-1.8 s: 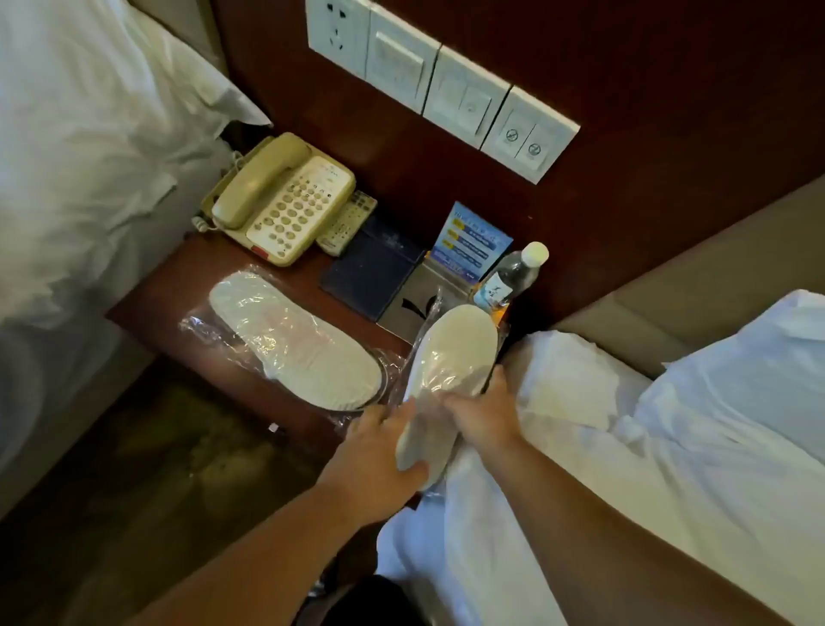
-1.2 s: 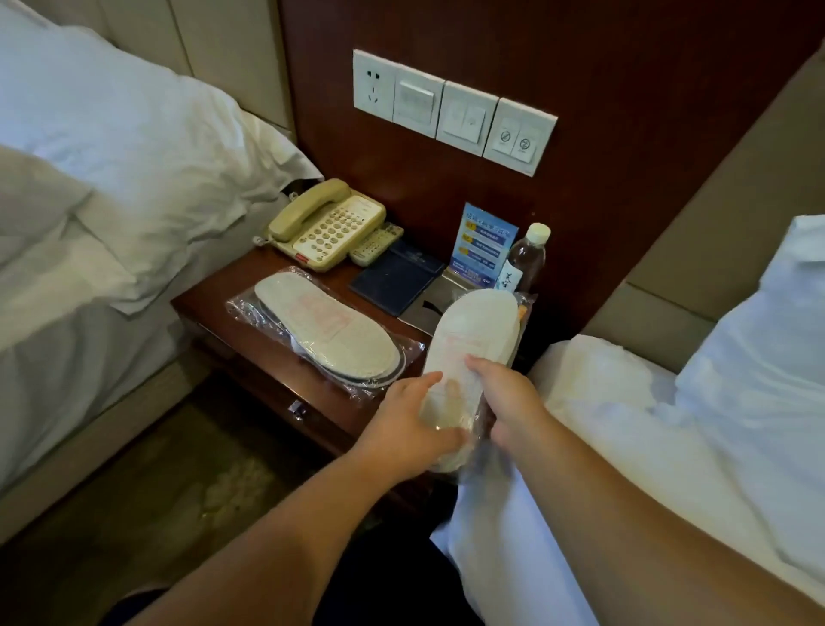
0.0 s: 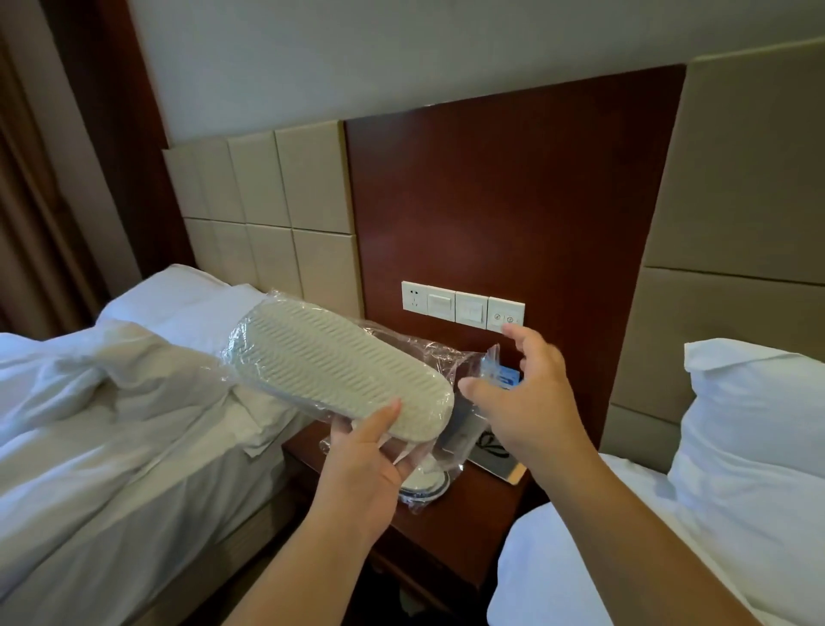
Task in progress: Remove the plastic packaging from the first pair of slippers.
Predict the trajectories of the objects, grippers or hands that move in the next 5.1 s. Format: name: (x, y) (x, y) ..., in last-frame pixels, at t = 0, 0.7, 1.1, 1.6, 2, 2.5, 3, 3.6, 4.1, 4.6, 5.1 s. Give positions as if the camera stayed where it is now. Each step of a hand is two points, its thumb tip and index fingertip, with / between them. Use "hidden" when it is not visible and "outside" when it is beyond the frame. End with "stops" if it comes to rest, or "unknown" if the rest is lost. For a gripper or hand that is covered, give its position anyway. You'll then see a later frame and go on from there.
plain white slipper pair: (342, 368) (328, 375) (356, 396) (338, 395) (350, 418) (350, 413) (339, 393) (325, 418) (347, 431) (359, 452) (366, 452)
clear plastic slipper bag: (355, 372) (342, 382) (362, 401) (345, 400) (357, 425) (355, 421) (344, 398) (321, 419) (316, 422) (272, 414) (243, 399)
left hand: (401, 409)/(369, 378) (380, 418)/(368, 395) (391, 424)/(389, 421) (388, 427)/(370, 412) (385, 435)/(380, 437) (391, 435)/(391, 438) (393, 440)/(376, 414) (330, 418)/(321, 408) (311, 413)/(303, 402) (276, 401)/(271, 398) (315, 417)/(286, 417)
right hand: (462, 373)/(498, 321) (446, 382)/(427, 343) (450, 373)/(441, 371) (438, 434)/(419, 436) (448, 423)/(437, 433) (440, 433)/(432, 433) (418, 438)/(415, 373) (402, 450)/(410, 409) (408, 465)/(422, 424) (406, 478)/(404, 436) (409, 478)/(409, 436)

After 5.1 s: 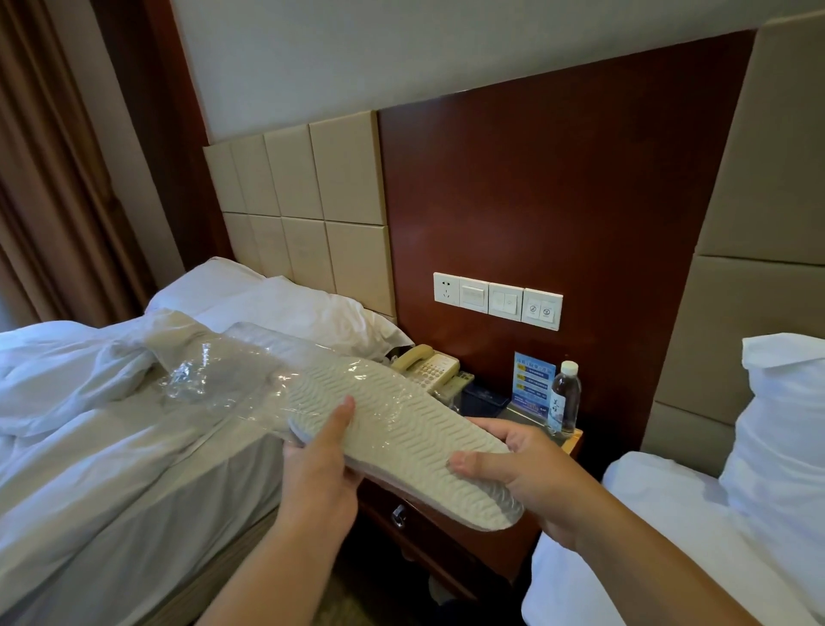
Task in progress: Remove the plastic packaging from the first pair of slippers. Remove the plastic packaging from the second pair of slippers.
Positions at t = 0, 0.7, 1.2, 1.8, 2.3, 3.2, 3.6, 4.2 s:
plain white slipper pair: (404, 440) (421, 440) (470, 461) (506, 429) (537, 459) (527, 478) (524, 488) (524, 488)
clear plastic slipper bag: (284, 385) (270, 359) (265, 332) (462, 466) (509, 526) (480, 534) stops
clear plastic slipper bag: (454, 470) (454, 470) (454, 470) (454, 470) (454, 470) (454, 470) (376, 410) (331, 380)
white slipper with dark trim: (455, 455) (455, 455) (455, 455) (455, 455) (455, 455) (455, 455) (368, 399) (318, 366)
left hand: (354, 404)/(325, 403) (381, 408)/(354, 403) (339, 408)/(327, 403) (457, 501)/(456, 491) (507, 515)/(486, 497) (414, 500)/(409, 489) (369, 503)/(367, 491) (358, 466)/(340, 458)
right hand: (449, 468)/(448, 426) (466, 469)/(462, 429) (527, 483)/(510, 457) (548, 451)/(529, 466) (542, 478)/(534, 485) (476, 478)/(486, 449) (434, 474)/(463, 430) (398, 469)/(415, 397)

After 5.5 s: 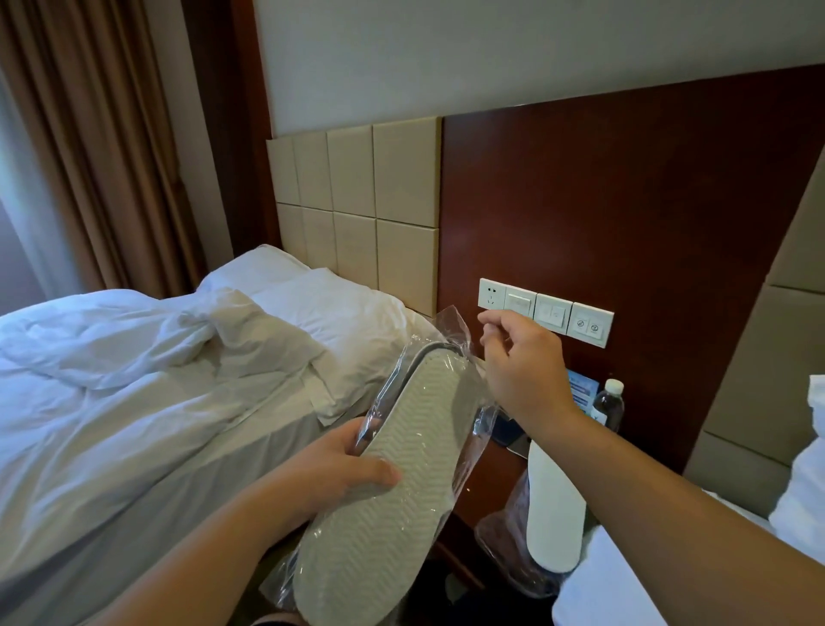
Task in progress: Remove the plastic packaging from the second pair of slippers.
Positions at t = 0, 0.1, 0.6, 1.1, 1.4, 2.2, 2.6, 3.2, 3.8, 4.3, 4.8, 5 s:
clear plastic slipper bag: (389, 475) (385, 477) (379, 470) (384, 456) (384, 453) (422, 358) (384, 367) (362, 365) (353, 361) (349, 361) (339, 367) (330, 364)
white slipper with dark trim: (389, 484) (382, 487) (373, 486) (364, 472) (373, 460) (405, 350) (376, 362) (382, 363) (394, 369) (395, 377) (394, 391) (398, 395)
white slipper with dark trim: hidden hidden hidden hidden hidden (402, 386) hidden hidden hidden (396, 426) (396, 445) (403, 445)
left hand: (398, 482)/(405, 451) (395, 481)/(402, 451) (376, 484)/(390, 449) (359, 478)/(374, 447) (363, 475)/(382, 441) (337, 332)/(293, 302) (368, 357)/(367, 362) (336, 339)/(323, 346) (344, 336)/(330, 353) (360, 353)/(358, 364) (350, 361)/(353, 369) (379, 371)/(370, 384)
right hand: (489, 322)/(477, 314) (490, 316)/(484, 306) (490, 332)/(494, 343) (539, 319)/(540, 323) (498, 352)/(471, 346) (488, 354)/(492, 338) (443, 402)/(447, 368) (452, 416)/(446, 363) (450, 419)/(445, 382) (449, 428)/(451, 385) (446, 439)/(441, 401) (442, 420)/(441, 402)

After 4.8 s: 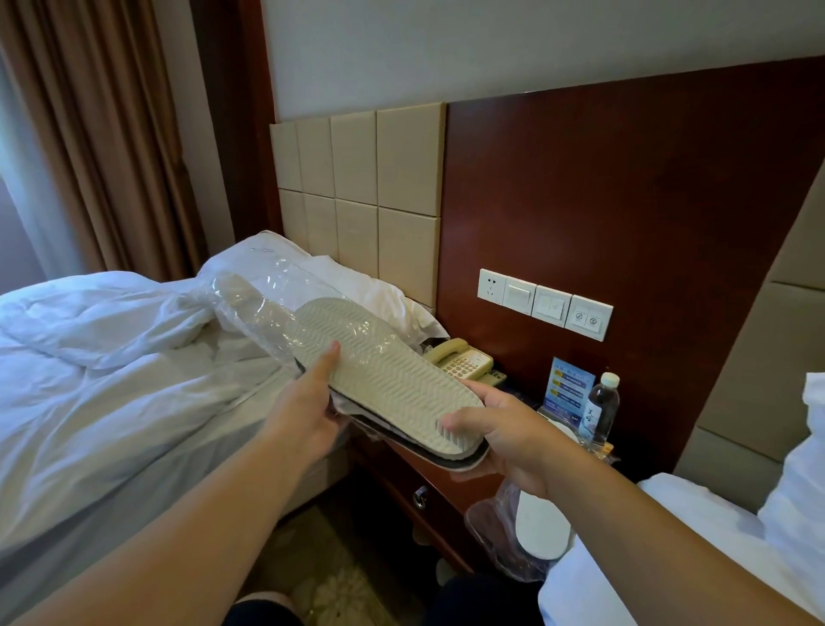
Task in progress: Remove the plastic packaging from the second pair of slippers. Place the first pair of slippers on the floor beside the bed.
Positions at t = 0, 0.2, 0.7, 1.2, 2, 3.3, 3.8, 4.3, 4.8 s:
clear plastic slipper bag: (333, 350) (323, 346) (307, 333) (371, 355) (441, 407) (472, 465) stops
white slipper with dark trim: (387, 376) (391, 380) (422, 407) (493, 428) (528, 417) (406, 336) (386, 347) (400, 414) (501, 310)
white slipper with dark trim: (387, 428) (395, 428) (423, 449) (491, 463) (521, 444) (493, 359) (488, 347) (441, 359) (427, 334)
left hand: (344, 344)/(348, 354) (372, 355)/(364, 368) (362, 381)/(359, 391) (395, 406)/(390, 405) (437, 414)/(409, 435) (403, 390)/(406, 366) (382, 396)/(385, 371) (427, 389)/(436, 368) (418, 357)/(401, 338)
right hand: (437, 423)/(433, 387) (434, 406)/(434, 388) (475, 433)/(471, 407) (545, 446)/(540, 432) (569, 439)/(568, 435) (494, 397)/(498, 365) (491, 390)/(491, 363) (454, 374)/(439, 362) (451, 366)/(468, 340)

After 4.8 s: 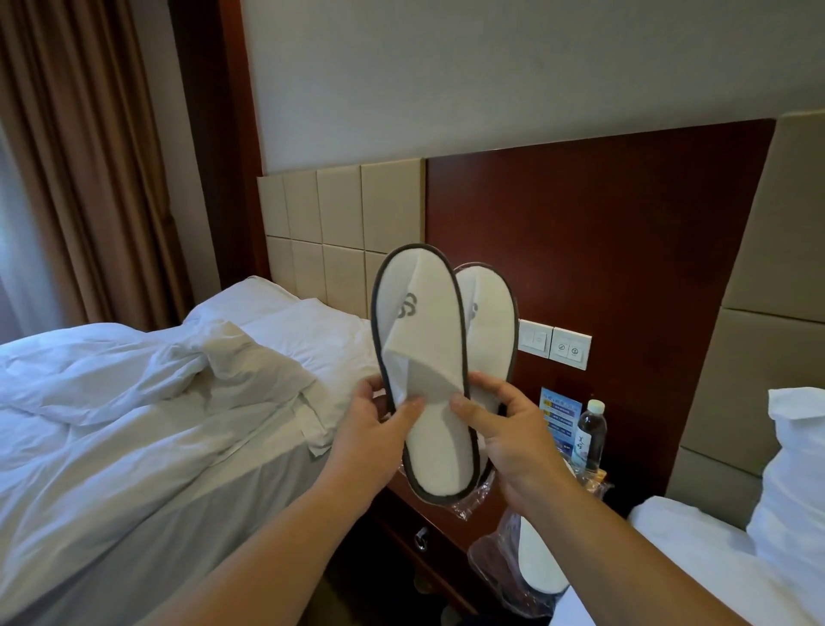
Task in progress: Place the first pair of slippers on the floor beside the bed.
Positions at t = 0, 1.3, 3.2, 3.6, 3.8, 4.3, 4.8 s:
white slipper with dark trim: (491, 348) (475, 359) (507, 356) (496, 376) (498, 467) (489, 352) (465, 368)
white slipper with dark trim: (425, 373) (418, 389) (460, 356) (447, 351) (448, 337) (420, 361) (387, 386)
left hand: (418, 395)/(401, 378) (445, 398)/(437, 370) (474, 358)/(487, 365) unknown
right hand: (449, 402)/(463, 377) (447, 399)/(439, 396) (470, 387)/(479, 411) (467, 374)/(461, 398) (480, 364)/(479, 399) (458, 370)/(465, 374) (467, 376)/(506, 311)

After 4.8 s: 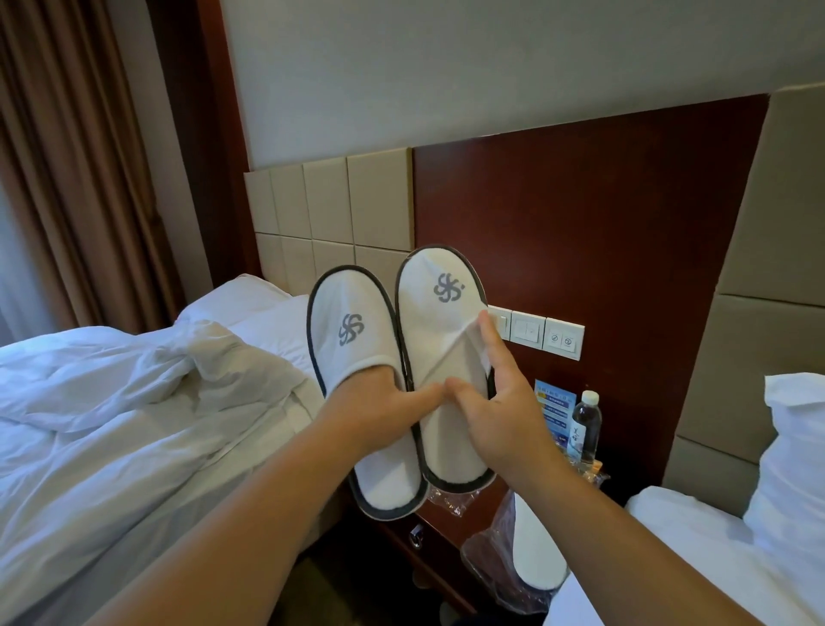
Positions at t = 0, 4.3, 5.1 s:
white slipper with dark trim: (446, 367) (442, 388) (393, 358)
white slipper with dark trim: (365, 387) (354, 407) (377, 454)
left hand: (448, 384)/(412, 395) (382, 418)/(381, 417) (267, 337)/(284, 376)
right hand: (448, 374)/(487, 305) (390, 399)/(410, 386) (369, 409)/(350, 351)

